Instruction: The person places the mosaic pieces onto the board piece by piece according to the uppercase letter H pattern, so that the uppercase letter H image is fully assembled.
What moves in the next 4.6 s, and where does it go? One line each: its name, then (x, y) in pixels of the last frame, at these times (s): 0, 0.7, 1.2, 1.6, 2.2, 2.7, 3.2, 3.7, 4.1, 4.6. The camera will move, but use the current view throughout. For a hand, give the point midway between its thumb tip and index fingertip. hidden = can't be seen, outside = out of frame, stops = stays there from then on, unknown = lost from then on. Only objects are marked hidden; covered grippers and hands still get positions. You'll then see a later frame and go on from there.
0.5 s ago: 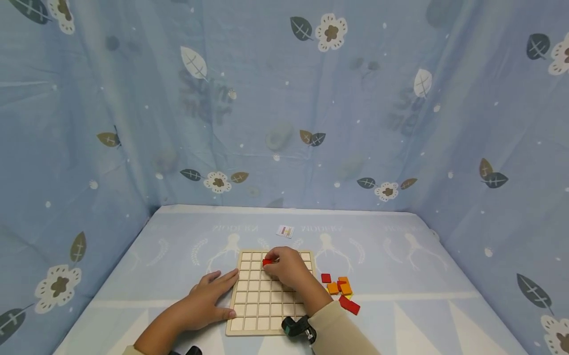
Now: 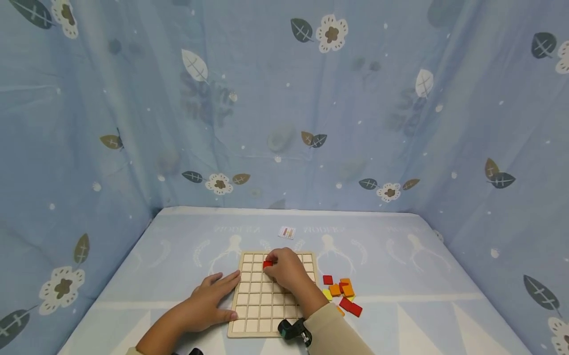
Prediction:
red square tile: (328, 280) (328, 280) (328, 280) (328, 280) (328, 280) (327, 279) (327, 279) (326, 278) (323, 275) (304, 267)
right hand: (261, 267) (262, 266) (268, 265) (289, 267) (322, 274) (325, 281) (325, 282) (322, 281) (318, 277) (299, 270)

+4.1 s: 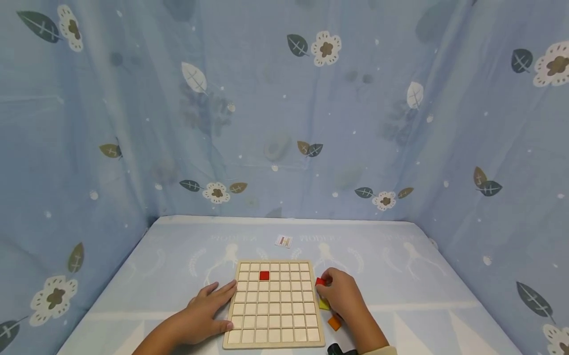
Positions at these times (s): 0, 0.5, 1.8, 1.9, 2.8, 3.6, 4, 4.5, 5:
red square tile: (320, 282) (301, 274) (264, 281) stops
right hand: (315, 285) (296, 277) (260, 285) (259, 285) (261, 287) (309, 290) (333, 294) (338, 301) (339, 300)

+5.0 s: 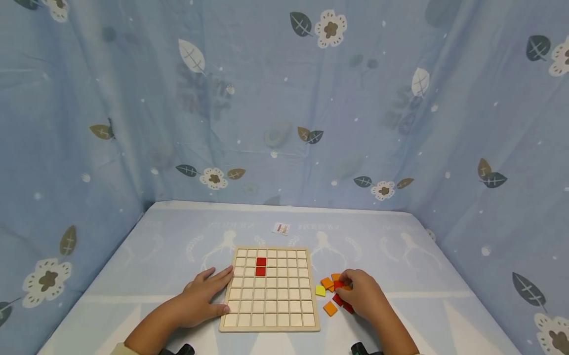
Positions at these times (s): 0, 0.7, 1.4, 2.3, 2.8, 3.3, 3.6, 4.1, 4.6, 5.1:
red square tile: (339, 285) (336, 285) (332, 281) (283, 270) (262, 278) stops
right hand: (335, 289) (332, 289) (325, 284) (278, 273) (258, 281) (256, 284) (255, 284) (256, 285) (262, 283) (281, 282)

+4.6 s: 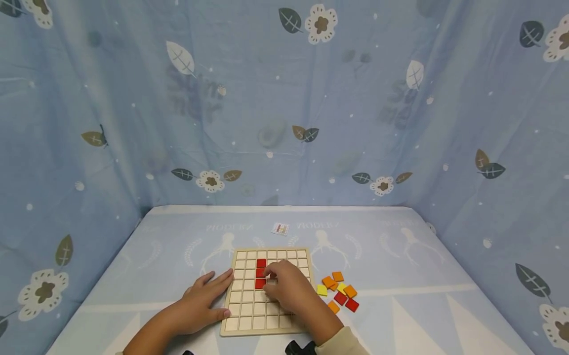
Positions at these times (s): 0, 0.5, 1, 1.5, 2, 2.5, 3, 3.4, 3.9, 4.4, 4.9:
red square tile: (340, 299) (341, 298) (341, 298) (341, 297) (341, 299) (341, 298) (340, 298) (336, 289) (305, 284) (280, 285) (262, 289)
right hand: (262, 284) (281, 283) (313, 293) (334, 302) (333, 305) (335, 303) (335, 302) (328, 294) (301, 287) (275, 289) (257, 293)

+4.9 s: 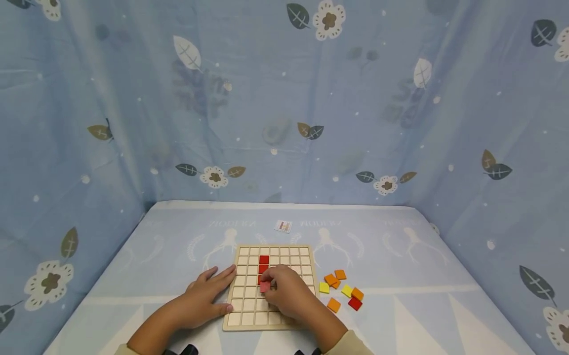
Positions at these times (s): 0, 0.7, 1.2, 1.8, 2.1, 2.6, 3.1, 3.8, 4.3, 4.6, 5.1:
red square tile: (355, 304) (355, 304) (355, 304) (355, 304) (355, 304) hidden hidden (355, 301) (356, 302) (355, 302) (334, 291)
right hand: (260, 290) (256, 292) (257, 294) (264, 292) (277, 286) (313, 295) (342, 305) (349, 308) (350, 309) (350, 310) (329, 298)

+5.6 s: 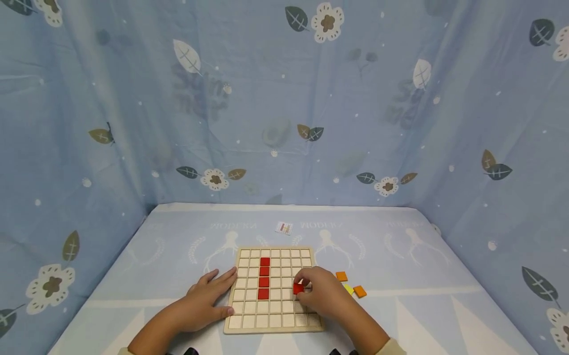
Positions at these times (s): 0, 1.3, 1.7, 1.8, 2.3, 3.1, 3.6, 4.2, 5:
red square tile: (299, 289) (261, 307) stops
yellow square tile: (325, 290) (325, 290) (325, 290) (325, 290) (325, 290) (330, 289) (330, 288) (330, 288) (303, 280)
right hand: (293, 293) (257, 311) (258, 311) (259, 311) (265, 306) (321, 293) (326, 290) (327, 291) (300, 283)

